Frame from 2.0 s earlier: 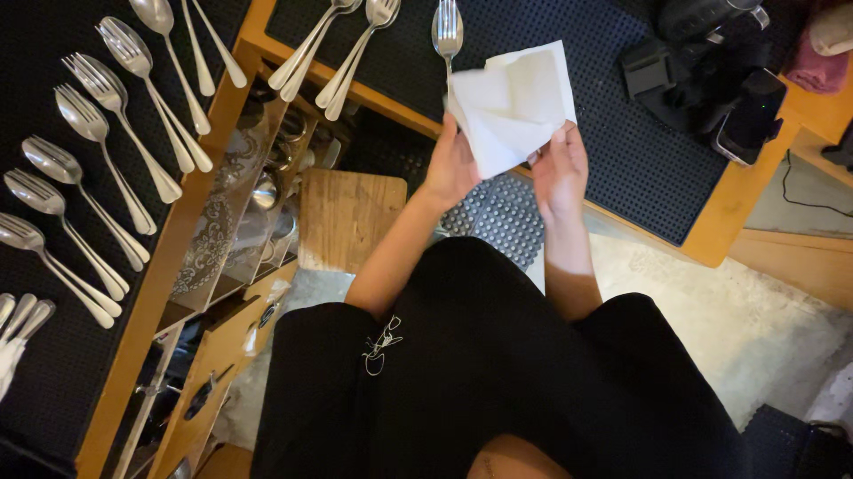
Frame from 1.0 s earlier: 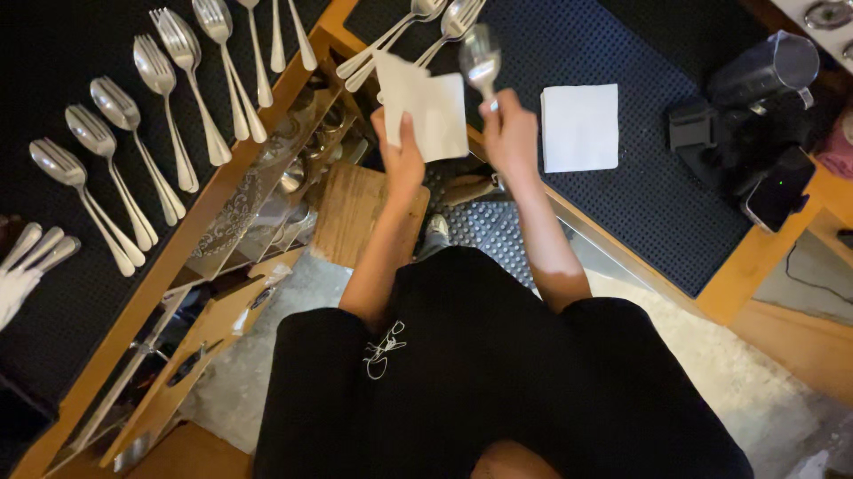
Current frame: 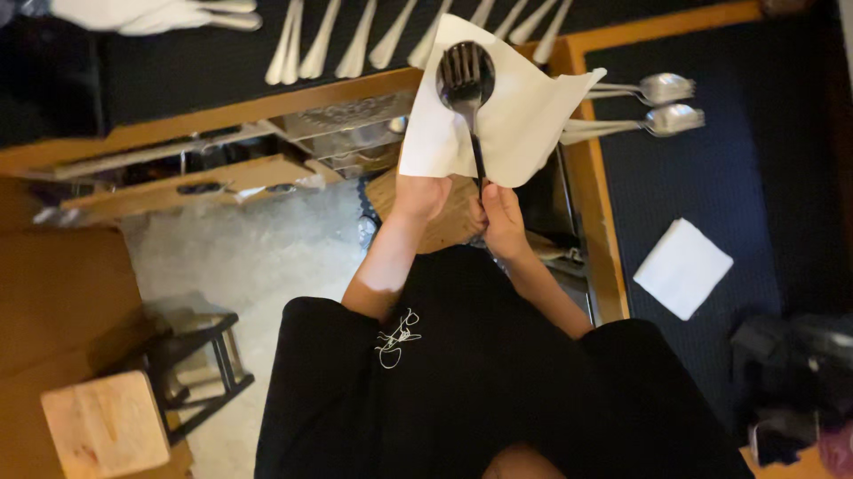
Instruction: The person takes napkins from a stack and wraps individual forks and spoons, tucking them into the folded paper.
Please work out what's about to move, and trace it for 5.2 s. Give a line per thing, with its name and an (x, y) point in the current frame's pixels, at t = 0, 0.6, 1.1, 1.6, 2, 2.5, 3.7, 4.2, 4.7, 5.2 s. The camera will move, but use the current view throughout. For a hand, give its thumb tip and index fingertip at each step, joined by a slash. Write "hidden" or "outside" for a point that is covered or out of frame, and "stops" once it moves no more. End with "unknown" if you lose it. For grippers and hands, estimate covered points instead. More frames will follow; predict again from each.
white paper napkin: (490, 113) (395, 131) (341, 150) (314, 210) (338, 205) (342, 187) (354, 160) (338, 158) (333, 197) (350, 195)
steel fork and spoon pair: (473, 126) (360, 149) (313, 162) (315, 172) (323, 170) (339, 158) (355, 150) (340, 166) (343, 201) (342, 194)
left hand: (438, 143)/(440, 116) (372, 163)/(328, 130) (306, 158)/(310, 145) (313, 164)/(314, 147) (320, 164)/(322, 145) (323, 169)/(329, 175) (322, 155)/(325, 155) (301, 160)/(351, 191) (299, 168)/(319, 161) (357, 190)/(354, 174)
right hand: (491, 185)/(481, 199) (395, 206)/(391, 191) (357, 190)/(358, 197) (375, 260)/(357, 246) (366, 180)/(376, 181) (392, 173)/(398, 177) (402, 167)/(417, 137) (390, 180)/(403, 143) (382, 209)/(393, 158) (385, 199)/(387, 150)

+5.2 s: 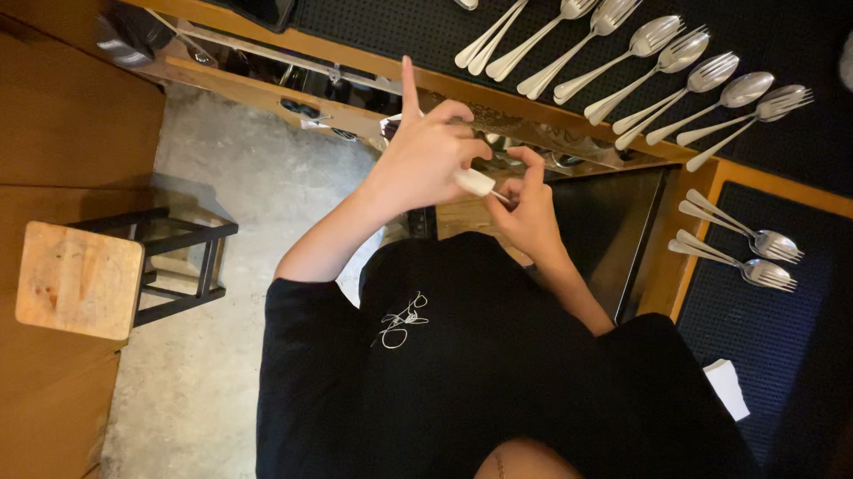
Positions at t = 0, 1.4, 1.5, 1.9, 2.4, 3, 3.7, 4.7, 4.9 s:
white paper napkin: (460, 176) (435, 128) (440, 129) (458, 134) (463, 120) (432, 128) (435, 104) outside outside
steel fork and spoon pair: (460, 173) (451, 144) (455, 145) (473, 134) (478, 127) (447, 144) (449, 121) outside outside
left hand: (476, 176)/(481, 160) (459, 152)/(461, 134) (454, 142)/(452, 124) (429, 109)/(415, 110) (451, 174)/(465, 170) (455, 158)/(460, 144) (453, 124)/(454, 111) (480, 20)/(459, 27) (589, 199)/(599, 184)
right hand: (486, 193)/(513, 149) (485, 192)/(501, 161) (486, 189)/(503, 161) (501, 183)/(517, 159) (499, 168)/(519, 148) (475, 186)/(486, 166) (464, 139)/(459, 131) (512, 44)/(517, 33) (596, 188)/(607, 177)

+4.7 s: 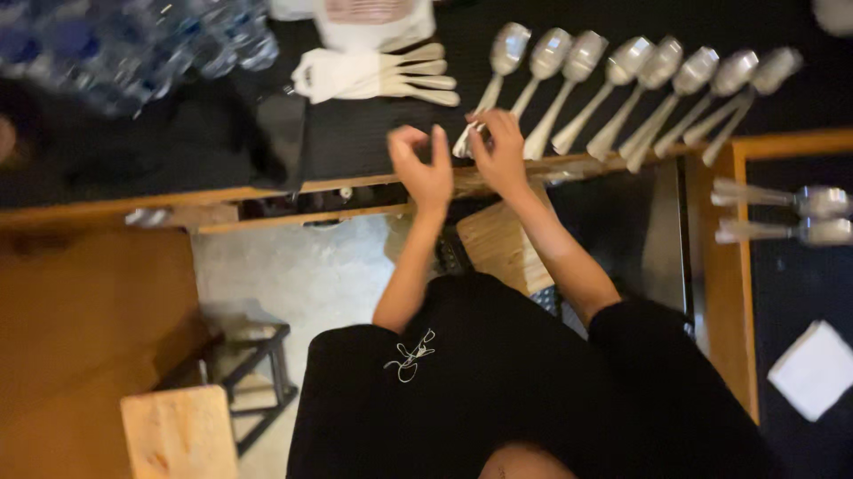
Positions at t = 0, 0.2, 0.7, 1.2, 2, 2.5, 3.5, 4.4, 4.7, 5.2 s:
steel fork and spoon pair: (786, 232) (786, 232) (786, 232) (786, 232) (786, 232) (786, 232) (699, 270) (718, 288) (686, 272) (585, 244)
white paper napkin: hidden hidden (808, 355) (802, 421) (793, 399) (684, 251) (658, 214) (754, 289) (715, 261) (605, 228)
left hand: (438, 129)/(423, 140) (594, 235)/(598, 219) (731, 367)/(734, 364) (742, 410)/(744, 410) (745, 339)/(750, 339) (669, 239)/(661, 221) (650, 207)/(650, 203) (686, 275)/(716, 252) (663, 261)/(678, 233) (584, 258)/(581, 218)
right hand: (472, 132)/(473, 122) (596, 222)/(601, 210) (789, 359)/(792, 363) (785, 440)/(785, 443) (791, 444)/(810, 435) (747, 280)/(735, 287) (695, 269)/(693, 269) (676, 326)/(660, 297) (654, 318)/(643, 300) (583, 295)/(573, 273)

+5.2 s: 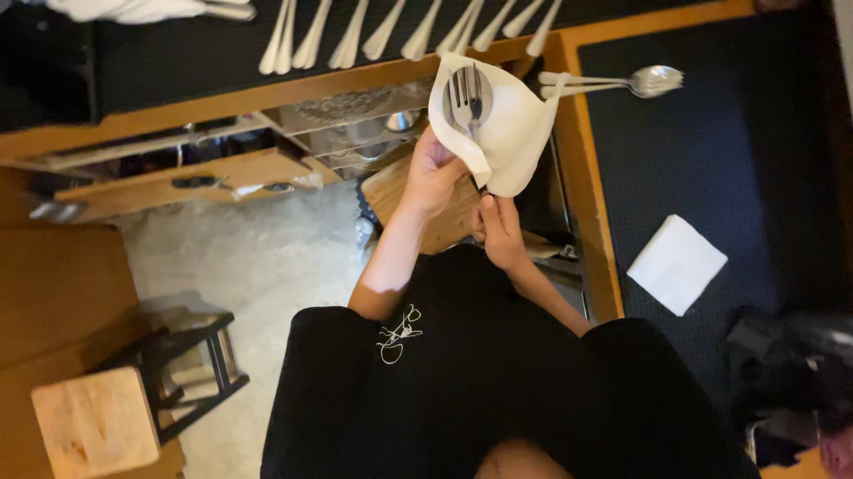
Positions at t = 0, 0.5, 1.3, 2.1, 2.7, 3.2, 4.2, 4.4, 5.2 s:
steel fork and spoon pair: (475, 140) (376, 145) (342, 153) (328, 158) (331, 139) (324, 170) (330, 167) (333, 168) (345, 111)
white paper napkin: (496, 122) (402, 132) (354, 137) (329, 204) (324, 173) (300, 165) (327, 151) (326, 156) (321, 116)
left hand: (476, 156)/(467, 112) (386, 152)/(368, 128) (332, 152)/(337, 138) (317, 149)/(321, 138) (304, 156)/(307, 166) (308, 161)/(334, 170) (346, 145)/(328, 122) (351, 136)/(341, 122) (339, 152)/(303, 139)
right hand: (486, 199)/(478, 180) (408, 174)/(410, 156) (378, 183)/(377, 170) (363, 163)/(374, 166) (374, 154)/(381, 151) (366, 174)/(379, 143) (368, 172)/(384, 127) (369, 178)/(381, 132) (386, 138)/(403, 122)

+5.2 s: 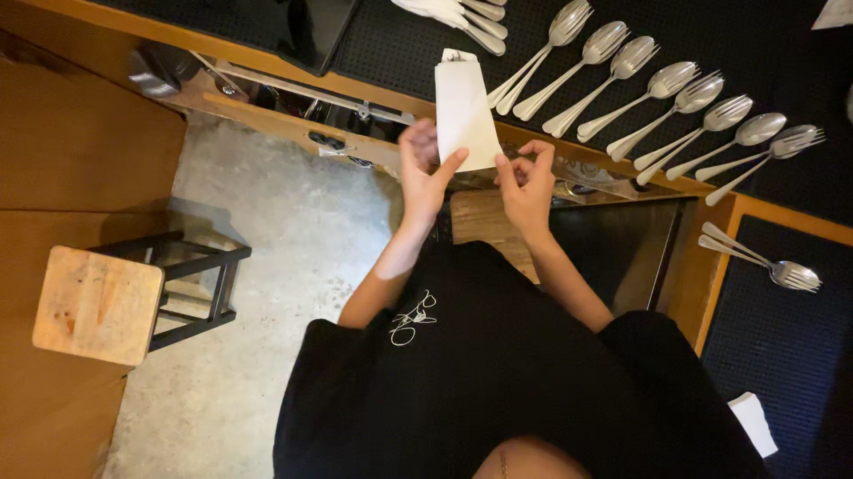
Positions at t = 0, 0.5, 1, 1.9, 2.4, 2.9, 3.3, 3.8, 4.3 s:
steel fork and spoon pair: (480, 117) (454, 146) (450, 121) (435, 31) (454, 39) stops
white paper napkin: (465, 113) (438, 126) (430, 101) (404, 17) (435, 32) stops
white paper napkin: hidden hidden hidden hidden hidden (727, 475) (725, 477) (723, 475) outside
left hand: (462, 151)/(433, 124) (461, 153)/(464, 137) (448, 115)/(442, 104) (415, 40)/(401, 45) (609, 326)/(616, 324) (648, 438)/(651, 438) (699, 454)/(710, 454) (719, 456)/(724, 450) (723, 454)/(734, 444)
right hand: (501, 158)/(522, 151) (475, 186)/(493, 173) (477, 149)/(488, 119) (486, 75)/(491, 67) (677, 355)/(681, 353) (716, 467)/(714, 470) outside outside outside

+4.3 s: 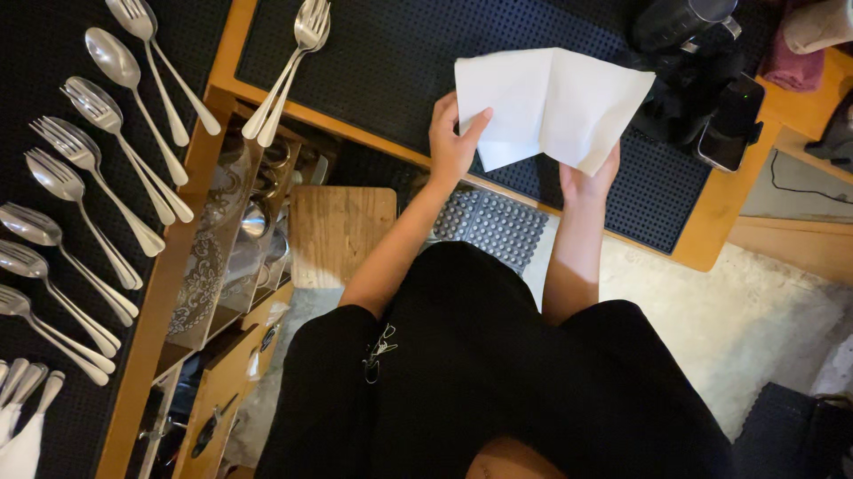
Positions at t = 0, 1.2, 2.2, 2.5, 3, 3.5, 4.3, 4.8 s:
steel fork and spoon pair: (287, 73) (287, 73) (328, 135) (319, 131) (328, 123) (370, 133) (365, 155) (364, 162)
white paper napkin: (549, 106) (310, 154) (336, 92) (309, 97) (312, 109) (348, 127) (362, 142) (365, 155)
left hand: (485, 111)/(476, 95) (292, 172)/(280, 163) (304, 110)/(292, 93) (284, 105)/(286, 92) (287, 146)/(292, 109) (336, 157)/(340, 137) (360, 177)/(338, 142) (303, 168)/(319, 152)
right hand: (612, 122)/(600, 96) (328, 19)/(340, 10) (372, 119)/(374, 127) (381, 193)/(369, 183) (377, 192)/(368, 203) (406, 190)/(384, 194) (404, 197)/(414, 221) (393, 198)/(391, 206)

